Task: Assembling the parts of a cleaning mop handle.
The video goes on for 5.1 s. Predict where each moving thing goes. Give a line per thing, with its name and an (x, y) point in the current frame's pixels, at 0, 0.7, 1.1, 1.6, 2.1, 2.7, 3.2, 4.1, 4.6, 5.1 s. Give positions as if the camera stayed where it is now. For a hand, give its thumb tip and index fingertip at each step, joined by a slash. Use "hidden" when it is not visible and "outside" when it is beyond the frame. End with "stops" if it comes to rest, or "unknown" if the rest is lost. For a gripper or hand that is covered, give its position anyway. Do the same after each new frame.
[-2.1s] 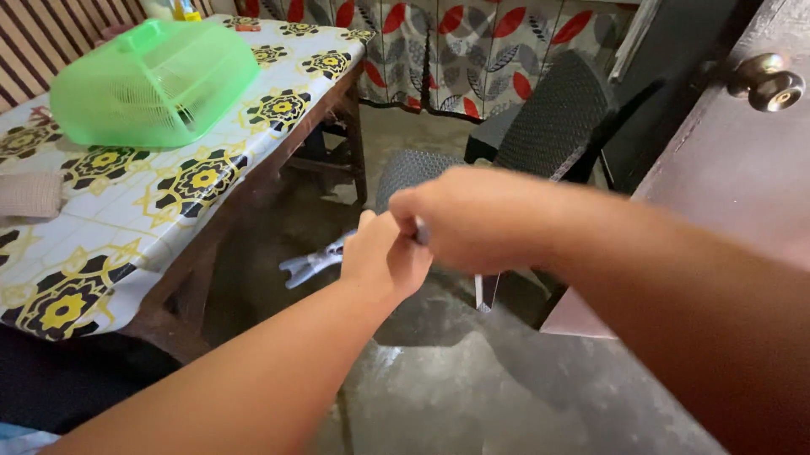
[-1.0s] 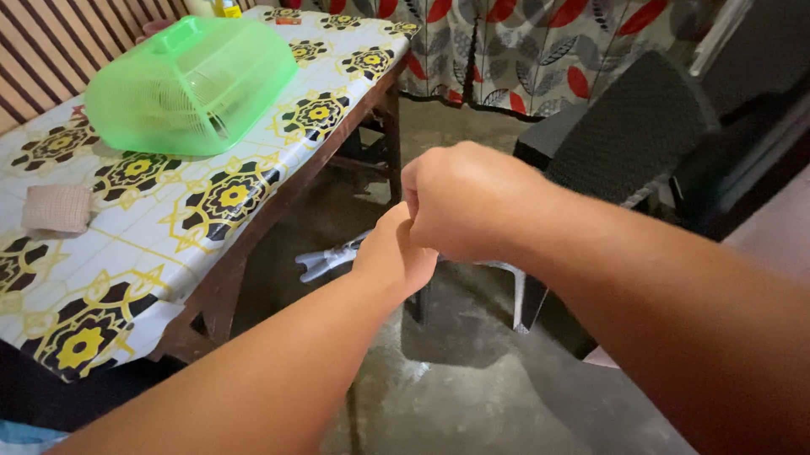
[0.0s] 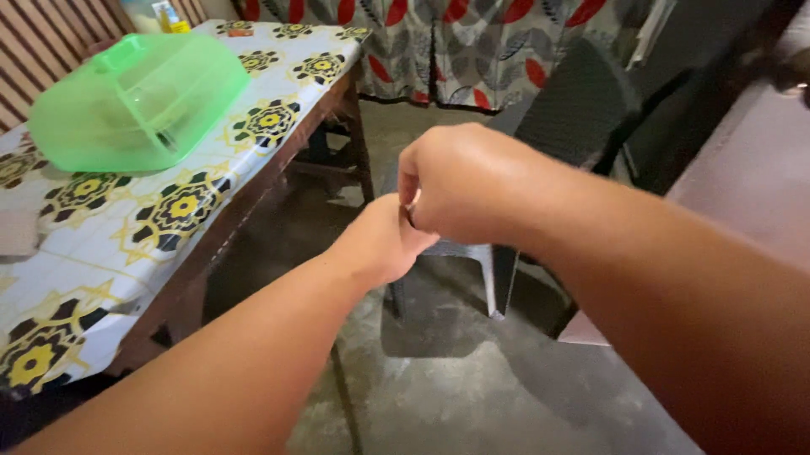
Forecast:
mop with grey handle and X-shaped head: (410, 212) (300, 238) (324, 264) (330, 261) (315, 205) (321, 255) (396, 243) (309, 178) (360, 205) (409, 196)
left hand: (441, 226)/(437, 221) (401, 258)/(413, 237) (433, 267)/(428, 256) (455, 224)/(438, 197) (355, 293)/(314, 223) (412, 274)/(390, 200) (481, 257)/(477, 253) (379, 183)/(377, 177) (428, 216)/(425, 213) (504, 159)/(497, 160)
right hand: (431, 216)/(418, 206) (370, 249)/(368, 238) (433, 279)/(417, 256) (454, 205)/(441, 188) (362, 187)/(353, 183) (443, 244)/(430, 260) (515, 253)/(486, 264) (383, 166)/(363, 177) (449, 202)/(436, 216) (538, 144)/(503, 146)

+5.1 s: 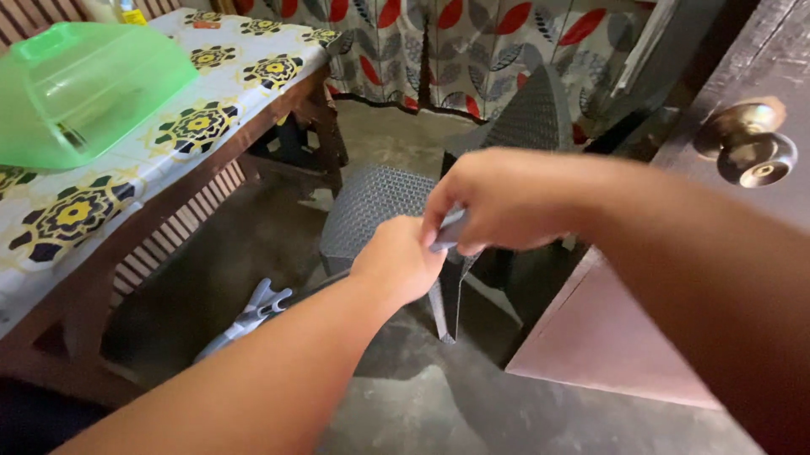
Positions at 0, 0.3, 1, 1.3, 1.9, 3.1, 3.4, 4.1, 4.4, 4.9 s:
mop with grey handle and X-shaped head: (316, 288) (301, 279) (389, 215) (403, 200) (246, 292) (161, 306) (198, 286) (144, 381) (163, 423) (110, 434)
left hand: (444, 245)/(441, 241) (415, 236)/(410, 238) (396, 231)/(393, 227) (411, 216)/(408, 210) (365, 272)/(360, 259) (312, 257)/(311, 248) (298, 281)/(305, 273) (278, 266)/(266, 245) (305, 350)/(305, 333) (285, 336)/(293, 321)
right hand: (465, 254)/(428, 245) (428, 243)/(409, 216) (406, 231)/(383, 212) (416, 214)/(398, 188) (365, 269)/(341, 254) (274, 249)/(258, 237) (254, 289)/(251, 274) (218, 307)/(224, 303) (255, 393)/(253, 390) (176, 426)/(195, 394)

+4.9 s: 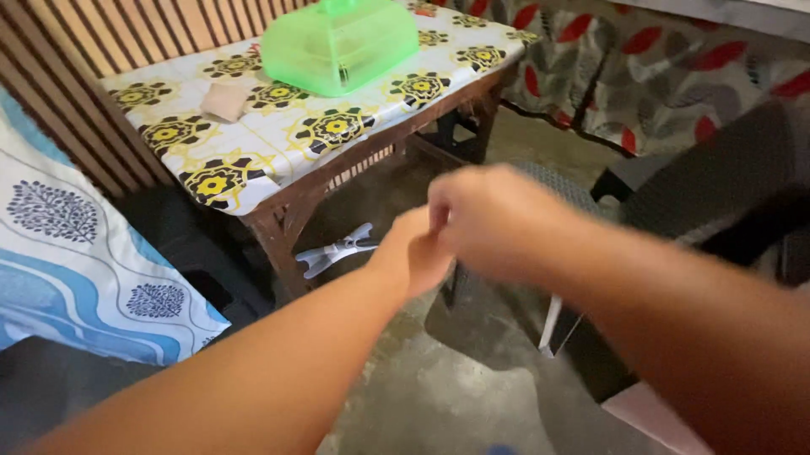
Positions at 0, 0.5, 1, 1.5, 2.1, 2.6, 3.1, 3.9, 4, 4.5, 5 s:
mop with grey handle and X-shaped head: (364, 248) (343, 224) (331, 216) (365, 203) (350, 214) (374, 213) (324, 228) (381, 182) (393, 173) (410, 209) (404, 248)
left hand: (467, 238)/(470, 232) (426, 214)/(431, 212) (430, 190)/(433, 186) (438, 208)/(443, 206) (481, 164)/(479, 151) (442, 221)/(453, 214) (442, 192)/(441, 180) (435, 210)/(426, 181) (431, 218)/(415, 177) (467, 252)/(468, 191) (478, 266)/(477, 256)
right hand: (437, 241)/(442, 231) (407, 207)/(404, 204) (403, 192)/(402, 189) (423, 192)/(422, 193) (469, 150)/(461, 149) (423, 221)/(424, 219) (410, 196)/(408, 188) (426, 184)/(427, 181) (431, 177)/(435, 175) (478, 234)/(469, 239) (475, 270)/(464, 263)

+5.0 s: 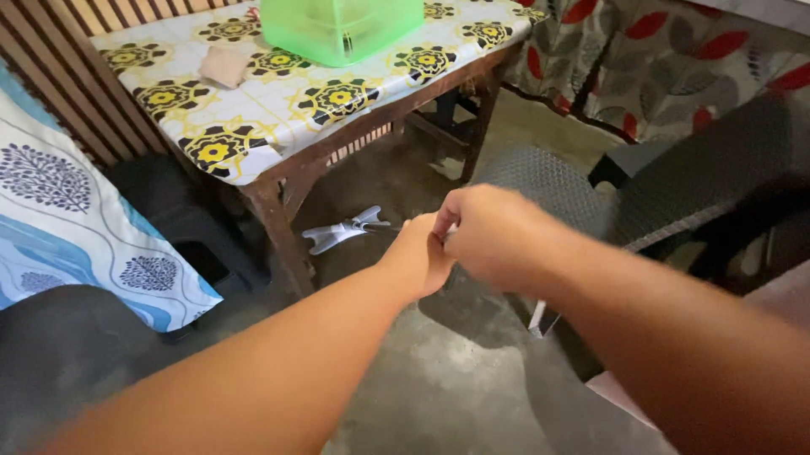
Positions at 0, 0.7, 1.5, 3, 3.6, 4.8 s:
mop with grey handle and X-shaped head: (386, 227) (429, 189) (330, 181) (366, 164) (395, 182) (387, 165)
left hand: (463, 246)/(461, 237) (486, 185)/(473, 177) (375, 182)/(397, 189) (376, 191)/(387, 197) (442, 156)/(466, 167) (406, 162)/(427, 182)
right hand: (460, 250)/(449, 243) (535, 205)/(523, 209) (386, 198)/(375, 194) (406, 171)/(398, 161) (486, 146)/(475, 141) (428, 171)/(430, 170)

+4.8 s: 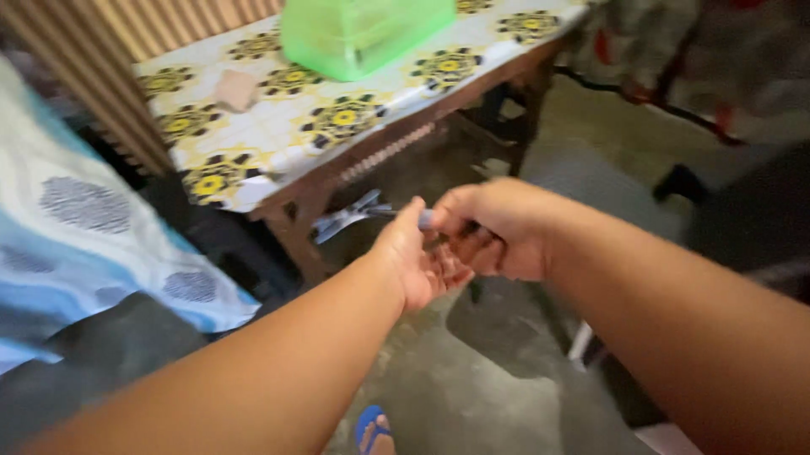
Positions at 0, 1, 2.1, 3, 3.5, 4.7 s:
mop with grey handle and X-shaped head: (399, 214) (427, 202) (366, 236) (492, 230) (365, 229) (411, 227)
left hand: (425, 202)/(449, 223) (423, 215)/(430, 230) (418, 186)/(450, 194) (468, 200)/(493, 206) (443, 207)/(454, 204) (464, 227)/(466, 232)
right hand: (446, 221)/(448, 221) (468, 207)/(469, 205) (424, 189)/(422, 195) (481, 231)/(487, 239) (444, 228)/(439, 225) (493, 279)/(490, 259)

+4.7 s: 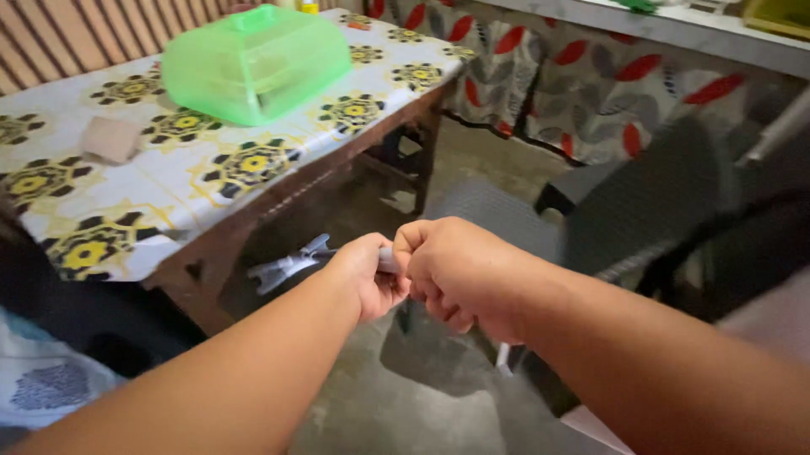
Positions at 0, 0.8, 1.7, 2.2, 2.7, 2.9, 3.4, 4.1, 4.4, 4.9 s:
mop with grey handle and X-shaped head: (339, 253) (384, 285) (319, 207) (386, 278) (410, 337) (395, 313) (362, 234) (366, 270) (362, 276) (357, 286)
left hand: (393, 248)/(395, 253) (443, 283)/(459, 287) (350, 228)/(354, 235) (450, 277)/(442, 260) (483, 317)/(478, 299) (465, 310)/(464, 293) (415, 264)/(413, 254) (461, 261)/(470, 253) (512, 236)/(514, 229) (465, 247)/(480, 230)
right hand: (417, 290)/(412, 272) (449, 360)/(448, 345) (378, 229)/(369, 212) (477, 286)/(485, 281) (523, 349)/(526, 350) (500, 327)/(496, 322) (422, 261)/(414, 256) (469, 278)/(461, 266) (538, 272)/(534, 260) (489, 272)/(482, 259)

